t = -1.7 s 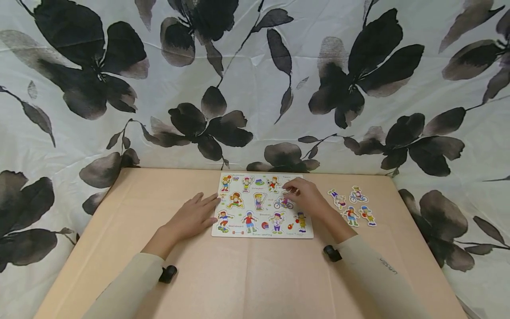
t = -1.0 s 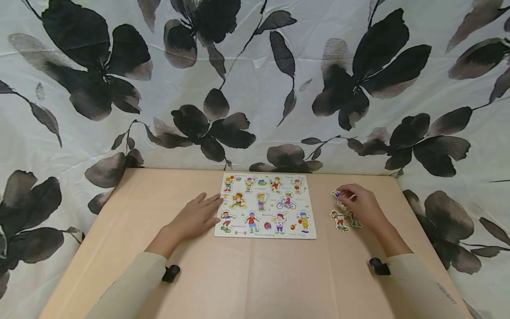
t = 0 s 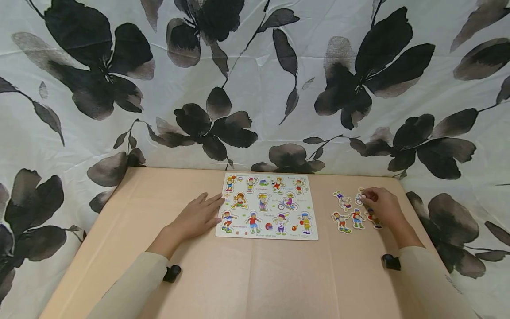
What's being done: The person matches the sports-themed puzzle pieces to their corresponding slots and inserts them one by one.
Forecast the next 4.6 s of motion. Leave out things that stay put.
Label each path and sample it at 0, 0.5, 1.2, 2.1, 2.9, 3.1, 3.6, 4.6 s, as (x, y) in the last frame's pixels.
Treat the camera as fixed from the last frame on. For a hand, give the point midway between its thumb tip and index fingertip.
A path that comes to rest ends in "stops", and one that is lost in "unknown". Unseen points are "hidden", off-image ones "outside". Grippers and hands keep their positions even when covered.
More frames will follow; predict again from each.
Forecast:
bicycle rider puzzle piece: (360, 198) (361, 197) (352, 196) (312, 199) (288, 199) stops
right hand: (364, 197) (363, 198) (353, 196) (314, 199) (288, 200) (288, 200) (286, 201) (292, 198)

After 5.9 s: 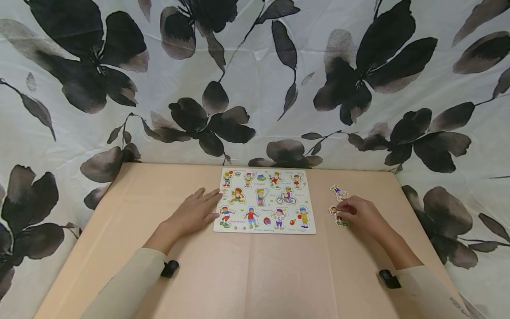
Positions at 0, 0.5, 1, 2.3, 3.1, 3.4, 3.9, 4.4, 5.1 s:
skateboarder puzzle piece: (339, 216) (337, 217) (315, 213) (240, 218) (226, 218) stops
right hand: (339, 214) (337, 216) (314, 210) (237, 214) (223, 216) (222, 215) (240, 208) (280, 206) (337, 208)

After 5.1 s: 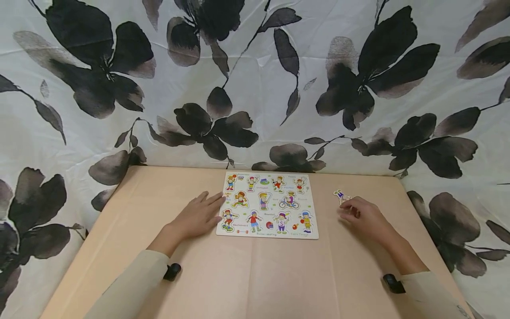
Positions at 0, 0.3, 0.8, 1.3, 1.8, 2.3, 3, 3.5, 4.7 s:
red-shirted skater puzzle piece: (357, 219) (357, 219) (357, 218) (346, 214) (314, 212) (281, 216) (254, 225) stops
right hand: (341, 213) (355, 215) (357, 218) (348, 214) (313, 211) (278, 216) (249, 225) (247, 225) (325, 202)

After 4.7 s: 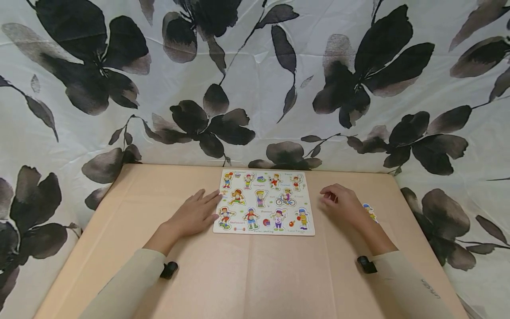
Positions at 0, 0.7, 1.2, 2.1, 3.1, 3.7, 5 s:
purple-and-white athlete puzzle piece: hidden (337, 195) (336, 194) (314, 201) (279, 219) stops
right hand: (321, 198) (339, 196) (337, 195) (316, 200) (279, 219) (274, 222) (356, 207)

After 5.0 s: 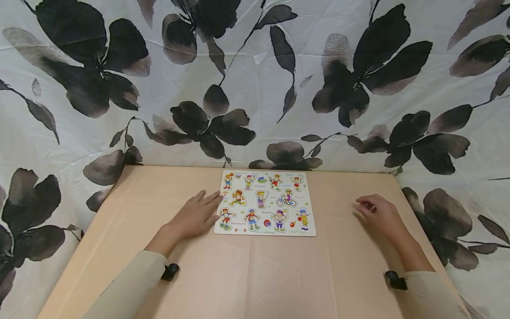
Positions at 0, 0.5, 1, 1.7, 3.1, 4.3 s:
basketball player puzzle piece: hidden (369, 214) (367, 212) (340, 211) (304, 220) (304, 220)
right hand: (357, 206) (369, 213) (368, 213) (341, 211) (302, 221) (302, 220)

